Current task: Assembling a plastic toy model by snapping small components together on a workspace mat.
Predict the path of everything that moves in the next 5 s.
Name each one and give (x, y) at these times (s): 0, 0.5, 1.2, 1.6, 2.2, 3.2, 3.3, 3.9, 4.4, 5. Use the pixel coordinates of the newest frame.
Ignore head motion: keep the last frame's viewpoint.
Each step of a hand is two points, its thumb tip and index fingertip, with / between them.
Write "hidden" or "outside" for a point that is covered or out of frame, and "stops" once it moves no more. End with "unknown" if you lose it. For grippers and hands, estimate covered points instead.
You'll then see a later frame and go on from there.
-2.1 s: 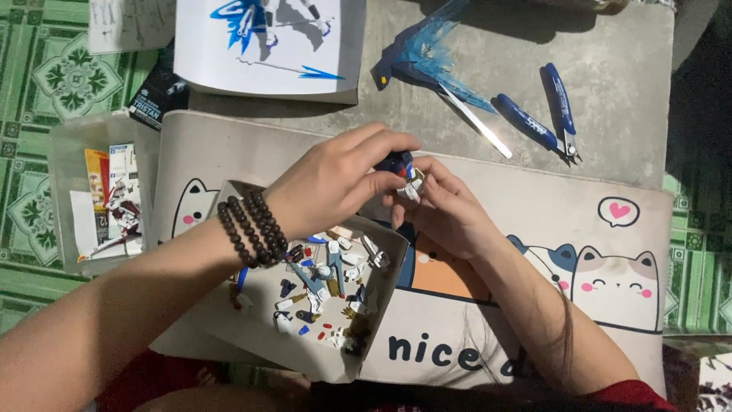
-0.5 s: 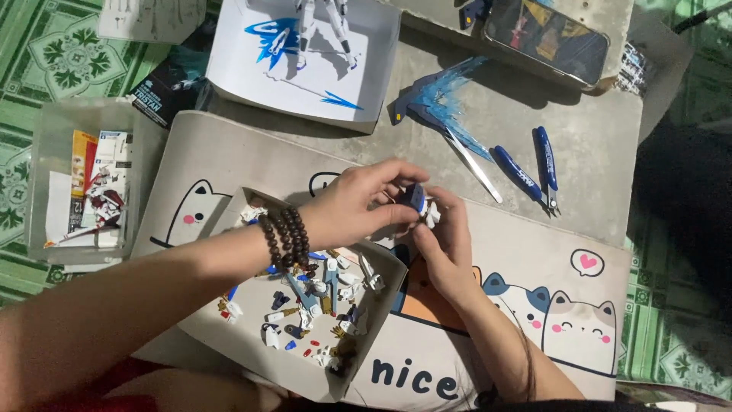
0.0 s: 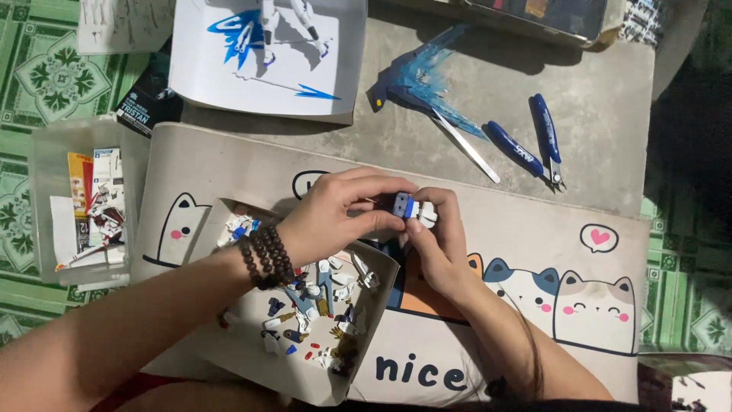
blue and white model torso: (414, 209) (407, 214) (406, 211) (408, 208) (408, 212) (400, 197) (400, 197) (406, 211) (399, 210) (402, 203)
left hand: (402, 223)/(412, 183) (400, 225)/(415, 193) (403, 221)/(418, 188) (403, 216)/(417, 184) (403, 221)/(418, 192) (394, 172)/(414, 161) (393, 172)/(412, 165) (409, 178)/(404, 176) (409, 218)/(405, 200) (406, 209)/(403, 195)
right hand: (419, 218)/(418, 199) (415, 210)/(386, 206) (422, 202)/(385, 196) (419, 209)/(383, 198) (411, 209)/(390, 206) (417, 197)/(387, 216) (420, 201)/(391, 219) (408, 221)/(417, 198) (400, 232)/(415, 206) (409, 225)/(414, 191)

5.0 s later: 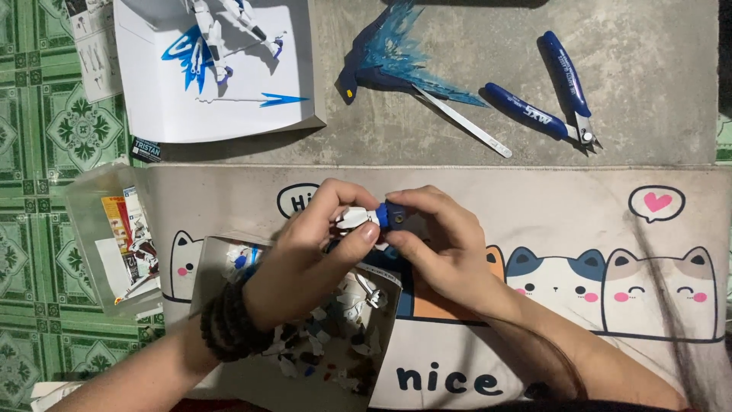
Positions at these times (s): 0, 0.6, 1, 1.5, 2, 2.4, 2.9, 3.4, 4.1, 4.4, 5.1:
blue and white model torso: (373, 219) (391, 214) (385, 216) (380, 234) (383, 237) (388, 236) (392, 231) (404, 217) (397, 251) (399, 259) (391, 235)
small dark blue plastic piece: hidden hidden hidden hidden hidden hidden hidden (354, 240) (338, 251) hidden hidden
left hand: (367, 234)/(372, 209) (371, 240)/(376, 213) (360, 223)/(369, 216) (381, 253)/(367, 223) (399, 253)/(387, 213) (398, 254)/(380, 221) (410, 242)/(377, 221) (375, 248)/(345, 242) (376, 267)/(403, 218) (384, 286)/(400, 240) (384, 261)/(383, 219)
right hand: (392, 239)/(391, 199) (407, 212)/(389, 180) (402, 216)/(391, 188) (389, 246)/(379, 223) (393, 240)/(383, 220) (394, 239)/(386, 221) (402, 230)/(393, 217) (415, 200)/(394, 194) (410, 231)/(377, 221) (417, 218)/(373, 219) (402, 240)/(386, 231)

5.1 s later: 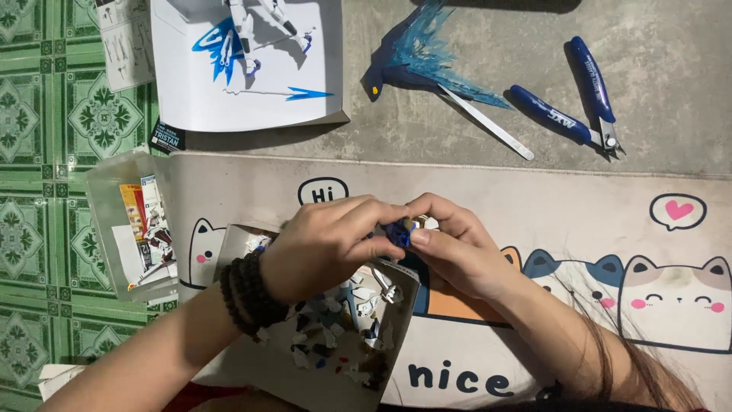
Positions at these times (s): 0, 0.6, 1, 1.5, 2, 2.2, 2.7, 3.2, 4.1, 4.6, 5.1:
blue and white model torso: (408, 231) (408, 220) (405, 217) (405, 208) (406, 221) (402, 224) (405, 234) (396, 234) (404, 226) (408, 222) (410, 217)
small dark blue plastic piece: hidden (351, 213) (351, 208) (343, 189) (355, 224) (345, 206) (357, 202) (369, 197) (351, 202) (341, 206) hidden
left hand: (401, 256)/(401, 214) (370, 227)/(395, 202) (364, 211)/(395, 180) (334, 204)/(374, 171) (384, 244)/(398, 206) (368, 213)/(388, 198) (400, 225)/(406, 230) (393, 210)/(396, 213) (390, 211)/(396, 212) (386, 214)/(395, 205) (384, 210)/(391, 205)
right hand: (418, 237)/(402, 227) (412, 230)/(397, 219) (410, 225)/(390, 209) (408, 217)/(391, 197) (409, 230)/(387, 200) (398, 238)/(385, 200) (394, 250)/(394, 176) (392, 252)/(390, 175) (393, 240)/(386, 197) (395, 238)/(399, 214) (397, 233)/(399, 210)

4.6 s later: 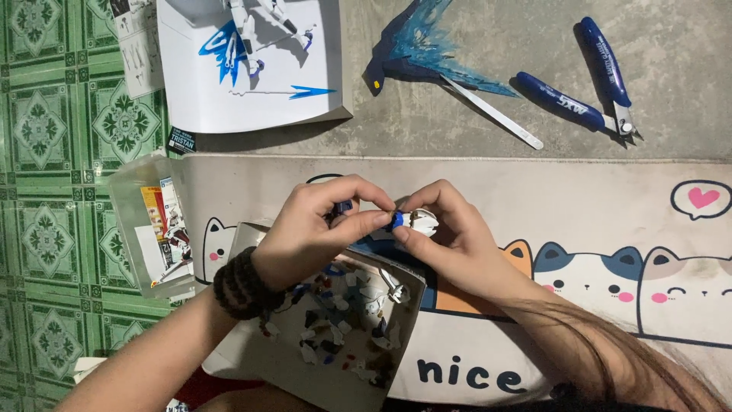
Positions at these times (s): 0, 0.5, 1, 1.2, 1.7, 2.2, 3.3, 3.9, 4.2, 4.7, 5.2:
blue and white model torso: (412, 222) (414, 217) (414, 217) (413, 218) (414, 219) (414, 224) (412, 235) (416, 237) (420, 234) (422, 234) (410, 242)
small dark blue plastic piece: (341, 208) hidden hidden hidden (346, 217) hidden hidden hidden hidden (348, 221) (347, 244)
left hand: (387, 215)/(397, 206) (386, 210)/(393, 206) (387, 209)/(399, 205) (387, 208)/(397, 206) (392, 216)/(389, 207) (401, 224)/(388, 222) (386, 223)/(400, 211) (378, 219)/(395, 216) (402, 230)/(388, 221) (392, 239)/(402, 218) (402, 258)/(410, 213)
right hand: (400, 239)/(404, 213) (401, 234)/(403, 209) (403, 235)/(397, 207) (405, 236)/(396, 209) (402, 235)/(395, 209) (399, 239)/(395, 206) (395, 253)/(390, 220) (396, 256)/(392, 224) (399, 253)/(395, 224) (409, 252)/(407, 225) (420, 249)/(409, 230)

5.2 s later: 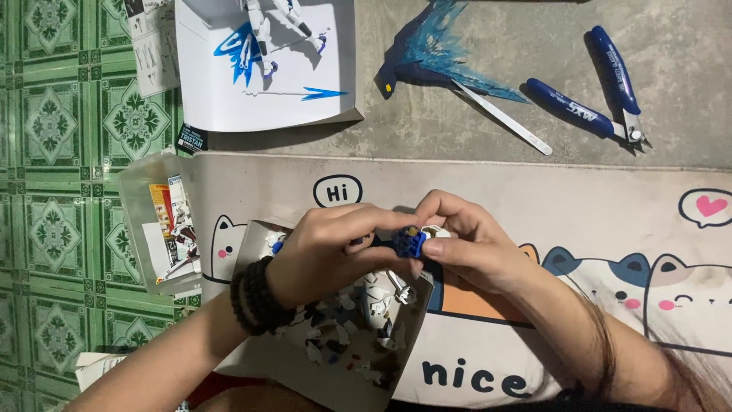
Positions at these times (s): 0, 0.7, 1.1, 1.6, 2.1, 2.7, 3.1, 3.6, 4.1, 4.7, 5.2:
blue and white model torso: (419, 240) (422, 237) (419, 206) (420, 197) (413, 202) (420, 212) (416, 218) (415, 223) (421, 218) (428, 213) (439, 242)
small dark blue plastic piece: (357, 240) (363, 237) (359, 204) (361, 191) (398, 208) hidden hidden hidden hidden hidden hidden
left hand: (410, 255)/(419, 211) (412, 261)/(415, 215) (346, 208)/(389, 180) (358, 201)/(378, 160) (391, 220)/(405, 161) (400, 221)/(413, 145) (398, 237)/(408, 157) (415, 253)/(417, 206) (416, 248)/(407, 220) (394, 206)/(416, 182) (421, 258)/(436, 214)
right hand: (427, 248)/(417, 230) (425, 240)/(423, 226) (429, 213)/(412, 179) (428, 206)/(415, 179) (418, 220)/(415, 177) (418, 238)/(425, 197) (421, 243)/(432, 208) (423, 248)/(432, 219) (428, 243)/(438, 226) (450, 204)/(444, 194) (437, 222)/(406, 203)

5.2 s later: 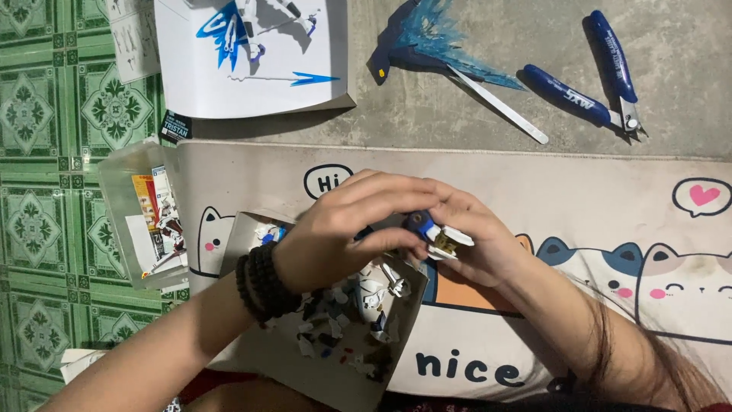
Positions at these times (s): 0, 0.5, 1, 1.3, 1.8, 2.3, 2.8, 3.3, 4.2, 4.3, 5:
blue and white model torso: (436, 233) (418, 213) (398, 201) (399, 199) (400, 201) (412, 215) (424, 217) (432, 190) (434, 149) (430, 152) (425, 138)
left hand: (418, 250)/(433, 205) (404, 220)/(418, 182) (387, 206)/(400, 170) (401, 204)/(403, 165) (387, 194)/(409, 172) (402, 205)/(405, 201) (426, 190)/(416, 207) (418, 218)/(411, 180) outside outside outside
right hand: (434, 214)/(401, 194) (453, 184)/(419, 189) (407, 231)/(400, 199) (421, 208)/(403, 200) (425, 200)/(408, 196) (428, 205)/(415, 211) (447, 195)/(423, 216) (473, 176)/(433, 191) (466, 152)/(449, 147) (466, 151)/(441, 139) (443, 156)/(433, 135)

